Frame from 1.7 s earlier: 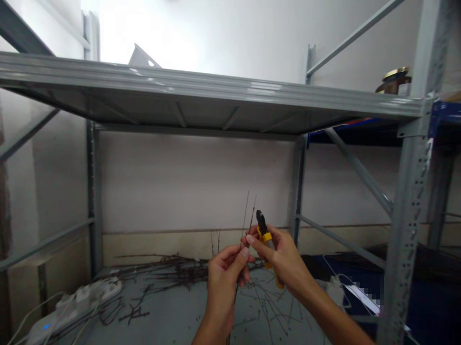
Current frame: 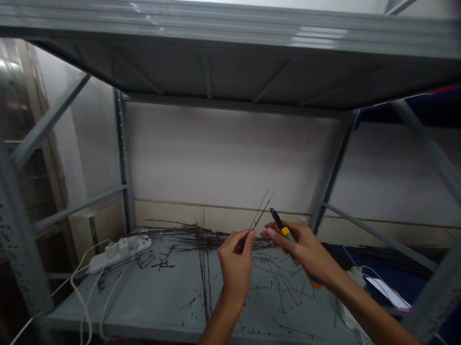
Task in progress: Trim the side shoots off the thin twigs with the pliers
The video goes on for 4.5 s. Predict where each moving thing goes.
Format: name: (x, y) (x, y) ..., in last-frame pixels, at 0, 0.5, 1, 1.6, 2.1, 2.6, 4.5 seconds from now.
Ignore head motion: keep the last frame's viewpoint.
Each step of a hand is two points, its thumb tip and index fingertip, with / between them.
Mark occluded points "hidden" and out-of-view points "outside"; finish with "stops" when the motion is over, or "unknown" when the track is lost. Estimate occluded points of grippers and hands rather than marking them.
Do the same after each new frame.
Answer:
yellow-handled cutting pliers: (285, 231) (285, 226) (288, 223) (297, 238) (254, 239) (242, 243) hidden
thin branched twigs: (236, 251) (232, 272) (231, 266) (225, 268) (227, 273) (231, 275) (190, 278)
left hand: (254, 234)/(256, 233) (232, 232)/(234, 229) (231, 232)/(231, 224) (234, 241)/(235, 239) (235, 251)/(236, 250) (234, 265)/(229, 264) (250, 279)/(263, 262)
right hand: (269, 229)/(266, 230) (267, 220)/(268, 224) (274, 219)/(275, 220) (282, 228)/(279, 230) (257, 242)/(248, 229) (244, 240)/(233, 229) unknown

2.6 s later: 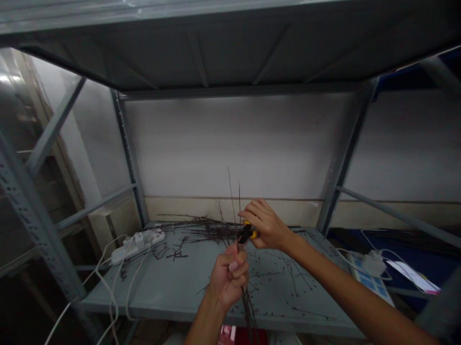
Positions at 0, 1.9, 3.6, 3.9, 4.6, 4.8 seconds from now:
yellow-handled cutting pliers: (249, 232) hidden (278, 268) (241, 253) (291, 256) (310, 257)
thin branched twigs: (240, 264) (201, 267) (201, 267) (229, 268) (262, 252) (256, 253)
left hand: (241, 253)/(236, 253) (259, 266)/(272, 250) (264, 277)/(280, 257) (317, 315)/(339, 297) (268, 237)/(263, 242) (270, 244)/(267, 251)

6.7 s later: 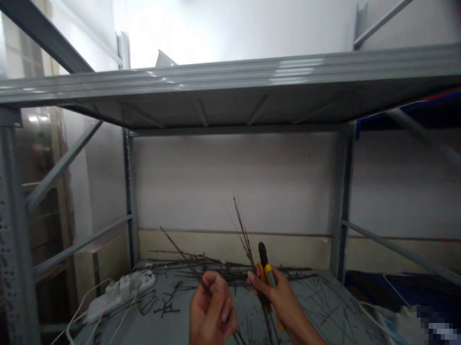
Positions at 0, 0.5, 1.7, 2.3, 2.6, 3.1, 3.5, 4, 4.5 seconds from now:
yellow-handled cutting pliers: (267, 268) hidden (290, 258) (290, 261) (299, 260) (286, 249) (284, 223) (285, 222) (289, 223)
thin branched twigs: (245, 287) (254, 255) hidden (268, 302) (265, 316) (260, 293) (260, 279) (253, 275) (259, 281)
left hand: (221, 277)/(225, 285) (253, 231)/(242, 240) unknown

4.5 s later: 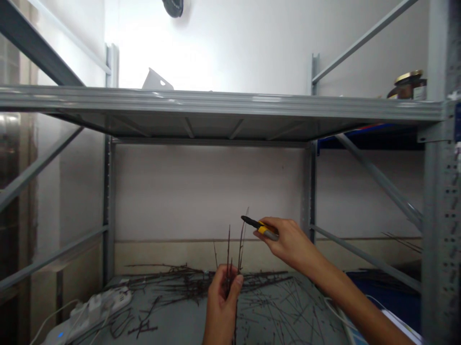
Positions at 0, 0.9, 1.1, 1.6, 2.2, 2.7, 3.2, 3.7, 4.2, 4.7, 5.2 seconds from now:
yellow-handled cutting pliers: (261, 228) (261, 242) (256, 254) (262, 261) (263, 276) (258, 276) (253, 274) (246, 279) (227, 270) (236, 274) (245, 298)
thin branched twigs: (232, 280) (225, 287) (233, 292) (237, 311) (232, 314) (228, 315) (222, 312) (207, 311) (206, 311) (213, 300) (207, 290)
left hand: (241, 276)/(239, 275) (229, 270)/(228, 268) (240, 272)/(238, 277) (249, 278)/(247, 282) (245, 276)/(243, 281) (243, 279)/(243, 285) (239, 281)/(237, 287) (206, 273)/(206, 271) (191, 267)/(197, 277) (197, 261)/(203, 269) (211, 264)/(213, 268)
right hand: (257, 232)/(257, 232) (248, 243)/(251, 251) (244, 259)/(244, 259) (249, 265)/(252, 267) (259, 278)/(257, 276) (254, 275)/(255, 283) (247, 273)/(249, 276) (231, 277)/(237, 293) (213, 281)/(222, 277) (222, 283)/(230, 282) (226, 299)/(230, 300)

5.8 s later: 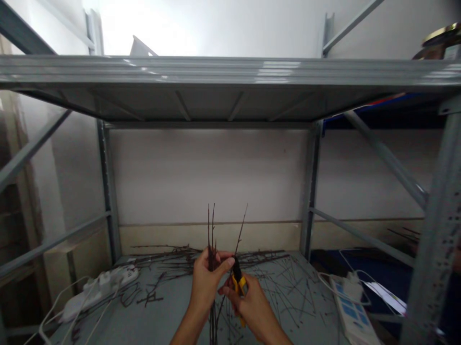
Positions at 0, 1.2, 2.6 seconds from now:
yellow-handled cutting pliers: (240, 282) (272, 232) (263, 234)
thin branched twigs: (216, 270) (214, 277) (209, 290)
left hand: (233, 259)/(224, 260) (233, 261)/(221, 271) (232, 267)/(219, 272)
right hand: (224, 288)/(226, 291) (276, 234)/(269, 228) (249, 233)/(262, 238)

